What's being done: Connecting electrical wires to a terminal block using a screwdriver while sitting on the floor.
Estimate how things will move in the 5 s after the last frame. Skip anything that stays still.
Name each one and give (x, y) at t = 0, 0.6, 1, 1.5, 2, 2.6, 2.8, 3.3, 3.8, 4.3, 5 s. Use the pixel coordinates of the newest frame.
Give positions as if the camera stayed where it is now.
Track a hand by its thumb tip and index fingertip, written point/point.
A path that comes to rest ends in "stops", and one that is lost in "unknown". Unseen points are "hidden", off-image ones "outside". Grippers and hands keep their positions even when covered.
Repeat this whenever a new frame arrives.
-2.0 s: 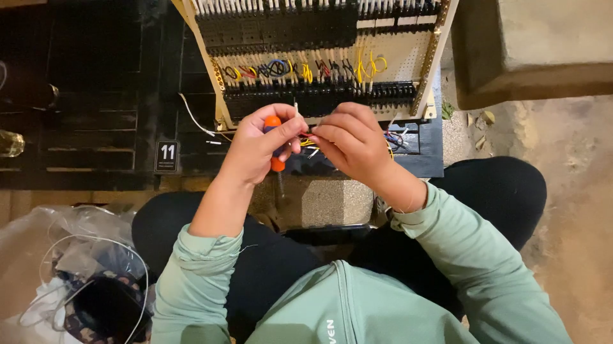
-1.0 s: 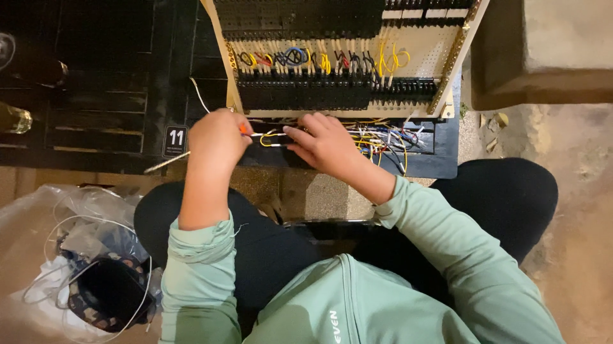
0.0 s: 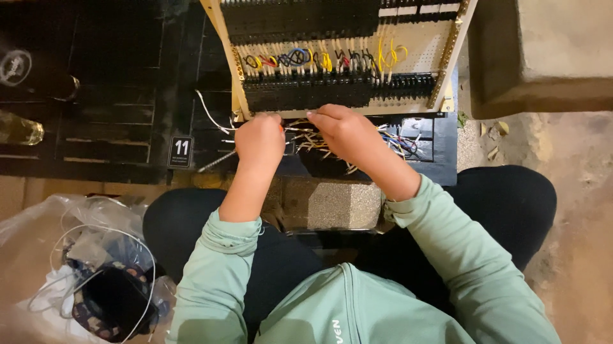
orange and blue screwdriver: (228, 156) (252, 114) (259, 139) (388, 58) (423, 18) (440, 58) (437, 50) (442, 30) (441, 36) (441, 41) (441, 42)
terminal block panel: (337, 40) (337, 40) (335, 37) (357, 40) stops
short dark wire with white ends: (292, 120) (273, 100) (278, 102) (421, 62) (417, 57) (409, 63) (405, 65) (407, 63) (409, 60) (406, 61) (401, 68)
left hand: (277, 128)/(275, 130) (271, 101)/(271, 95) (268, 94)/(269, 87) (425, 50)/(426, 39) (435, 22)/outside (438, 79)/(444, 70) (431, 71)/(435, 61) (442, 46)/(489, 10) (450, 48)/outside (421, 60)/outside (432, 40)/outside
right hand: (318, 124)/(310, 117) (442, 42)/(494, 11) (425, 73)/(454, 36) (412, 84)/(421, 61) (413, 74)/(416, 62) (408, 70)/(406, 70) (404, 75)/(402, 74) (409, 71)/(405, 76) (412, 71)/(406, 68) (413, 70)/(405, 72) (403, 80)/(400, 77)

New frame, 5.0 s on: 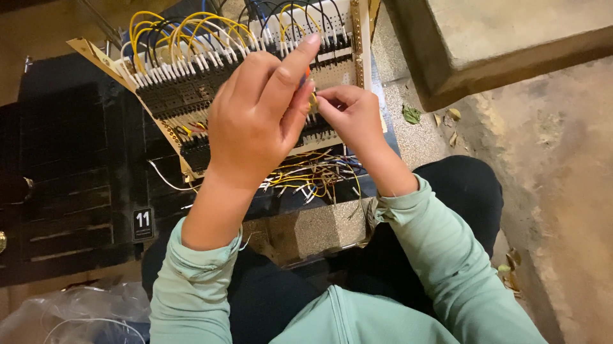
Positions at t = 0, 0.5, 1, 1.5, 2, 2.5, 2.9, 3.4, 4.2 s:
orange and blue screwdriver: (306, 76) (300, 72) (285, 70) (290, 67) (311, 86) (303, 79) (297, 73) (305, 79) (310, 78)
left hand: (305, 74)/(314, 37) (303, 83)/(306, 28) (303, 82)/(320, 38) (311, 74)/(326, 42) (319, 90)/(346, 71) (308, 67)/(319, 30) (320, 74)/(311, 23) (332, 89)/(345, 69) (328, 85)/(340, 75)
right hand: (320, 103)/(318, 100) (318, 95)/(315, 92) (317, 95)/(316, 95) (318, 92)/(314, 93) (319, 97)/(322, 106) (316, 94)/(313, 93) (316, 90)/(311, 89) (320, 94)/(315, 86) (317, 91)/(315, 84)

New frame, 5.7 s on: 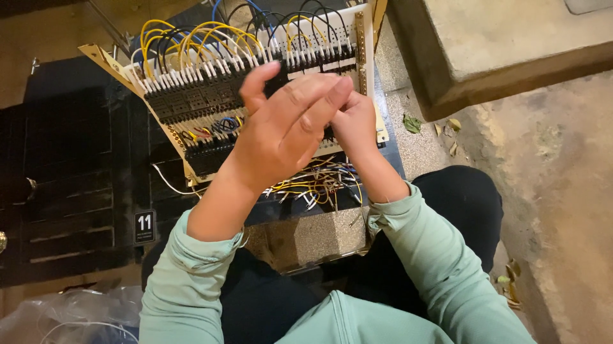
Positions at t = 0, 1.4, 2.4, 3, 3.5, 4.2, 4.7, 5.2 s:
orange and blue screwdriver: hidden (305, 135) (302, 119) (293, 111) (295, 107) (293, 104) (310, 109) (315, 111)
short dark wire with white ends: hidden (321, 92) (323, 82) (316, 86) (314, 93) (324, 94) (339, 101) (340, 102)
left hand: (323, 103)/(349, 82) (325, 136)/(316, 116) (315, 107)/(317, 101) (300, 94)/(307, 84) (300, 106)/(315, 67) (317, 95)/(318, 87) (333, 102)/(337, 93) (332, 104)/(342, 93)
right hand: (324, 103)/(324, 109) (323, 103)/(323, 91) (327, 85)/(327, 79) (326, 87)/(320, 82) (319, 99)/(319, 94) (325, 98)/(333, 97) (337, 112)/(337, 101) (335, 106)/(337, 97)

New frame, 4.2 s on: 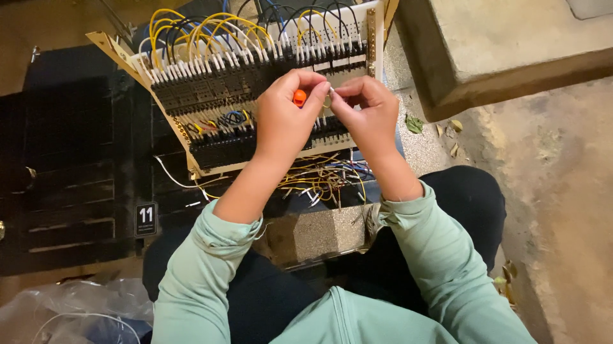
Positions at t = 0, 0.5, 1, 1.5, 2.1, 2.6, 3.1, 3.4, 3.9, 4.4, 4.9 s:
orange and blue screwdriver: (300, 97) (317, 104) (322, 105) (319, 105) (310, 107) (297, 114) (285, 177) (293, 190) (306, 192) (309, 191) (307, 174)
short dark wire with white ends: (330, 89) (345, 96) (347, 97) (342, 99) (340, 89) (331, 103) (324, 105) stops
left hand: (324, 89)/(325, 81) (340, 97)/(345, 88) (339, 99)/(349, 88) (333, 103)/(341, 96) (327, 105)/(325, 86) (311, 108)/(310, 88) (307, 164)/(310, 151) (302, 196)/(315, 163) (311, 191)/(311, 167) (314, 192)/(314, 173) (318, 181)/(309, 169)
right hand: (331, 93)/(340, 92) (343, 108)/(342, 96) (341, 101)/(343, 92) (335, 106)/(340, 99) (335, 102)/(338, 97) (332, 112)/(332, 105) stops

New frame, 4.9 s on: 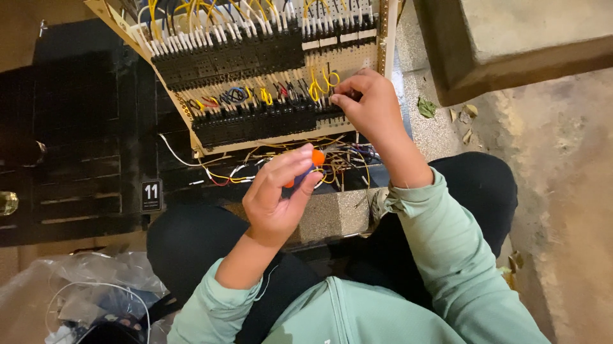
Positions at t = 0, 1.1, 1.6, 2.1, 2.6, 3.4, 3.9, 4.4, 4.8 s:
orange and blue screwdriver: (309, 164) (336, 152) (336, 153) (338, 155) (344, 150) (334, 155) (333, 150) (341, 152) (340, 154)
left hand: (321, 172)/(311, 158) (350, 172)/(365, 174) (349, 171)/(370, 163) (354, 179)/(372, 185) (361, 188)/(384, 197) (344, 180)/(359, 189) (342, 177)/(361, 187) (356, 182)/(379, 197) (351, 179)/(371, 190)

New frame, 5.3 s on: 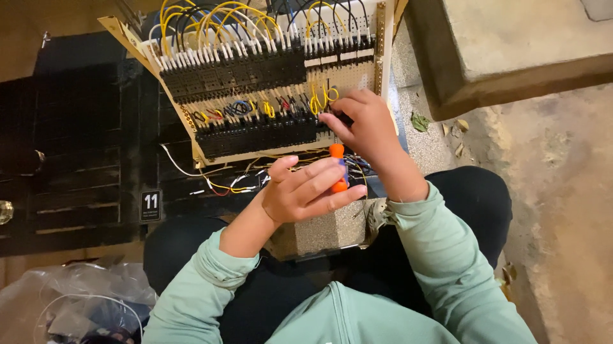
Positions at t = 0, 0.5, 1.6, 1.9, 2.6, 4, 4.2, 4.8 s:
orange and blue screwdriver: (337, 161) (337, 157) (324, 92) (329, 91) hidden (332, 156) (340, 161) (341, 161)
left hand: (349, 187)/(367, 196) (342, 183)/(365, 188) (328, 107)/(344, 97) (333, 103)/(354, 95) (344, 80)/(358, 48) (342, 178)/(345, 163) (352, 183)/(364, 163) (347, 177)/(365, 158)
right hand: (324, 115)/(333, 110) (333, 109)/(336, 109) (331, 108)/(338, 83) (328, 114)/(334, 96) (337, 111)/(336, 107) stops

